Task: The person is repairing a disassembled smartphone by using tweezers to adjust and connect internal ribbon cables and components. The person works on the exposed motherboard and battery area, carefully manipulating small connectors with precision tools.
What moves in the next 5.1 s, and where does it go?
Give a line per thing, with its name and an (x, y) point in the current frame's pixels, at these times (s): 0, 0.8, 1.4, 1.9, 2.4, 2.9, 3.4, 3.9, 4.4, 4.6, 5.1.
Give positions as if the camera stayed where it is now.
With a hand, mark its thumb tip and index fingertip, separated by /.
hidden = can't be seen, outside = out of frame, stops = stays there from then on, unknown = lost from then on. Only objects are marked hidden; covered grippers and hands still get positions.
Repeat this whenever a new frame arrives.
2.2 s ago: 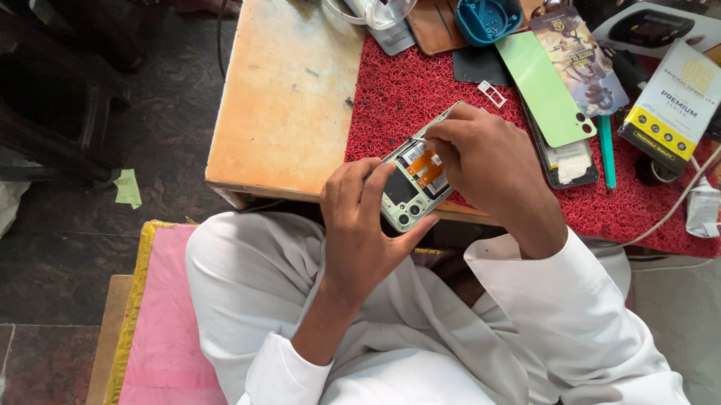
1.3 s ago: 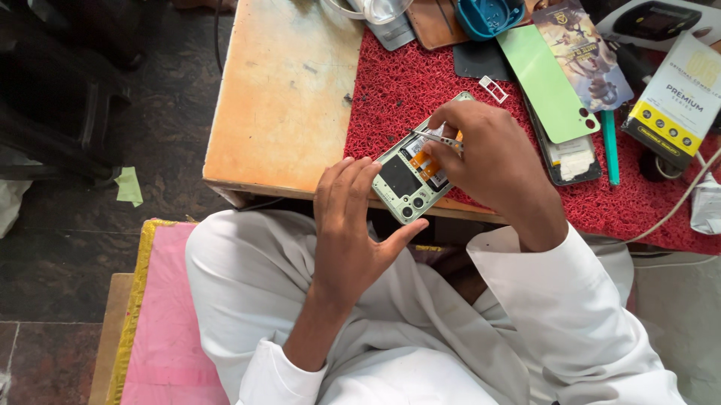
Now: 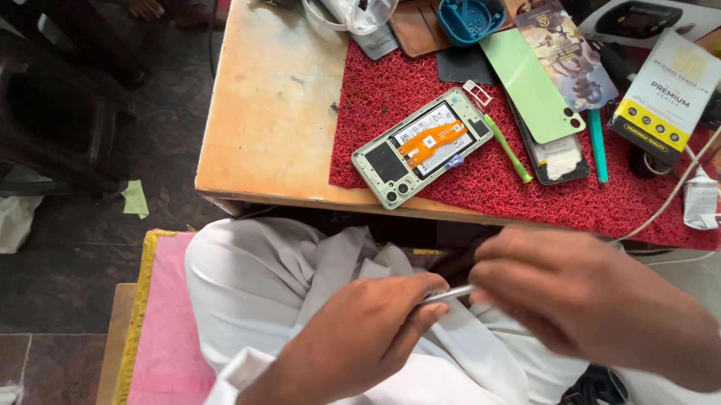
metal tweezers: (448, 294) (297, 251) (430, 311) (429, 303) (429, 295) (312, 222) (449, 214) (442, 129) (435, 129) stops
left hand: (440, 310)/(438, 291) (325, 287)/(350, 291) (428, 313)/(415, 346) (372, 279)/(371, 334) (429, 298)/(419, 323) (321, 221)/(316, 214) (451, 224)/(450, 201) (420, 219)/(366, 139) (415, 214)/(367, 140) stops
right hand: (478, 305)/(480, 282) (570, 360)/(554, 335) (455, 322)/(474, 309) (563, 267)/(571, 257) (469, 305)/(461, 277) (563, 283)/(561, 275) (434, 259)/(421, 211) (462, 132)/(449, 122) (451, 128)/(437, 120) (455, 132)/(435, 121) (457, 135)/(435, 123)

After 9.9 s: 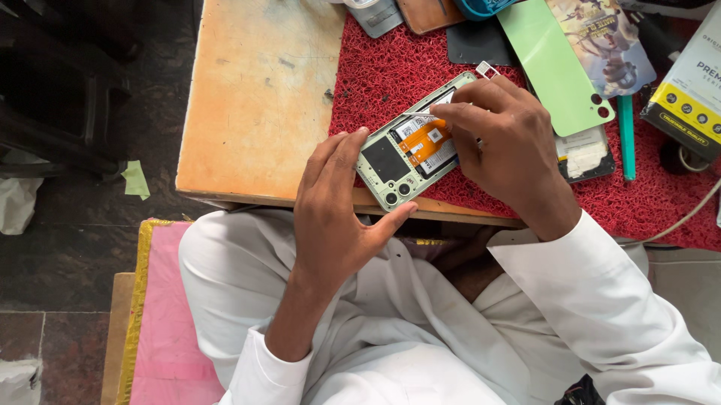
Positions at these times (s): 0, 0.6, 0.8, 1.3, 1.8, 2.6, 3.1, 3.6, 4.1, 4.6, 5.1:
metal tweezers: (436, 116) (436, 121) (437, 121) (435, 120) (435, 123) (431, 129) (429, 129) (443, 130) (431, 129) (425, 138) (348, 195)
left hand: (412, 207)/(362, 132) (411, 207)/(361, 130) (412, 208)/(361, 130) (412, 206)/(362, 131) (411, 207)/(361, 131) (412, 207)/(360, 132) (414, 205)/(363, 131) (413, 205)/(364, 131) (414, 205)/(366, 132) (413, 207)/(366, 132) (347, 181)/(374, 159)
right hand: (455, 124)/(435, 110) (452, 123)/(436, 114) (452, 124)/(438, 114) (447, 125)/(433, 112) (436, 134)/(432, 116) (435, 130)/(431, 121) (436, 133)/(430, 119) (444, 134)/(440, 122) (436, 135)/(432, 125) (435, 141)/(430, 132) (387, 226)/(387, 181)

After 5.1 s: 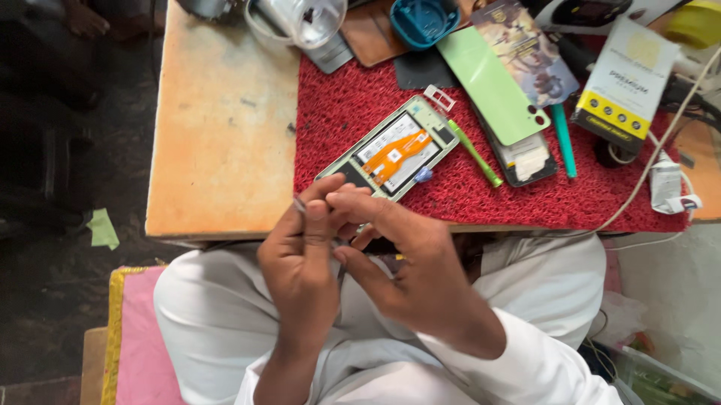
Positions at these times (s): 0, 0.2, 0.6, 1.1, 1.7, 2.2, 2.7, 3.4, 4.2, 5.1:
opened green smartphone: (389, 159) (389, 159) (386, 161) (373, 151) (392, 164) (396, 169) (413, 179) (401, 148) (394, 147) (399, 142)
metal tweezers: (315, 218) (286, 216) (317, 223) (416, 224) (440, 165) (411, 146) (430, 180) (483, 202) (467, 209) (479, 211)
left hand: (314, 205)/(337, 182) (305, 198)/(313, 182) (351, 221)/(318, 175) (388, 237)/(318, 160) (384, 234)/(334, 188) (411, 251)/(406, 239) (460, 257)/(467, 241) (433, 226)/(433, 200) (427, 224)/(431, 199) (429, 218)/(430, 194)
right hand: (355, 243)/(350, 201) (453, 148)/(460, 124) (425, 176)/(434, 152) (393, 240)/(393, 191) (429, 164)/(434, 146) (399, 152)/(396, 136) (422, 193)/(418, 176) (477, 211)/(474, 198) (469, 215)/(467, 204) (470, 212)/(468, 196)

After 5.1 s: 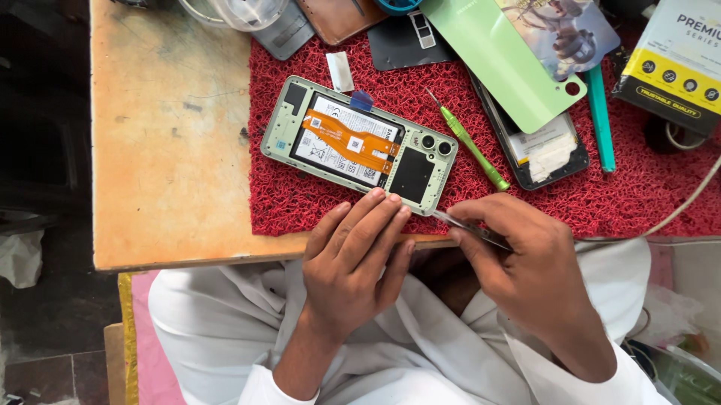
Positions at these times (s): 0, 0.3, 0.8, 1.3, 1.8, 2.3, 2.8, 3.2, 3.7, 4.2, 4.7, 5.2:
metal tweezers: (471, 228) (467, 226) (461, 218) (453, 232) (451, 217) (430, 251) (448, 204) (457, 214) (450, 216) (461, 206) (448, 215) (446, 215)
left hand: (406, 238)/(405, 209) (406, 238)/(404, 208) (408, 239)/(406, 208) (414, 264)/(402, 220) (301, 202)/(289, 185) (394, 258)/(393, 250) (290, 193)/(276, 202) (372, 195)/(289, 95) (384, 197)/(284, 99) stops
right hand: (459, 230)/(458, 209) (465, 236)/(461, 212) (459, 222)/(455, 207) (454, 237)/(450, 220) (457, 224)/(456, 208) (439, 261)/(442, 241) (469, 219)/(466, 196) (467, 226)/(463, 206) (464, 231)/(460, 208) (461, 214)/(458, 187) (465, 227)/(450, 205) (466, 230)/(452, 207)

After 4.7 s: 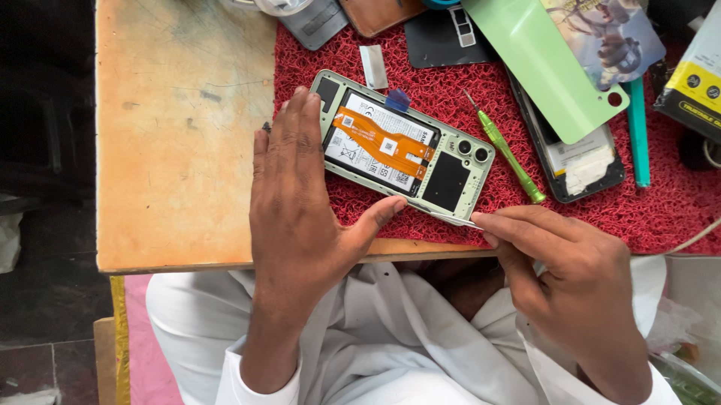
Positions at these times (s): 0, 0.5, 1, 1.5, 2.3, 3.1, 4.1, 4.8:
metal tweezers: (475, 225) (473, 225) (469, 225) (466, 222) (481, 231) (496, 218) (482, 209) (480, 210)
left hand: (408, 204)/(309, 96) (408, 203)/(307, 96) (407, 203)/(307, 97) (406, 202)/(306, 94) (410, 199)/(311, 94) (407, 182)/(327, 93) (408, 188)/(326, 92) (409, 189)/(324, 93)
right hand: (492, 239)/(479, 215) (494, 242)/(481, 217) (489, 246)/(475, 217) (489, 247)/(470, 215) (487, 234)/(478, 213) (490, 221)/(490, 204) (476, 211)/(480, 197) (472, 213)/(478, 202)

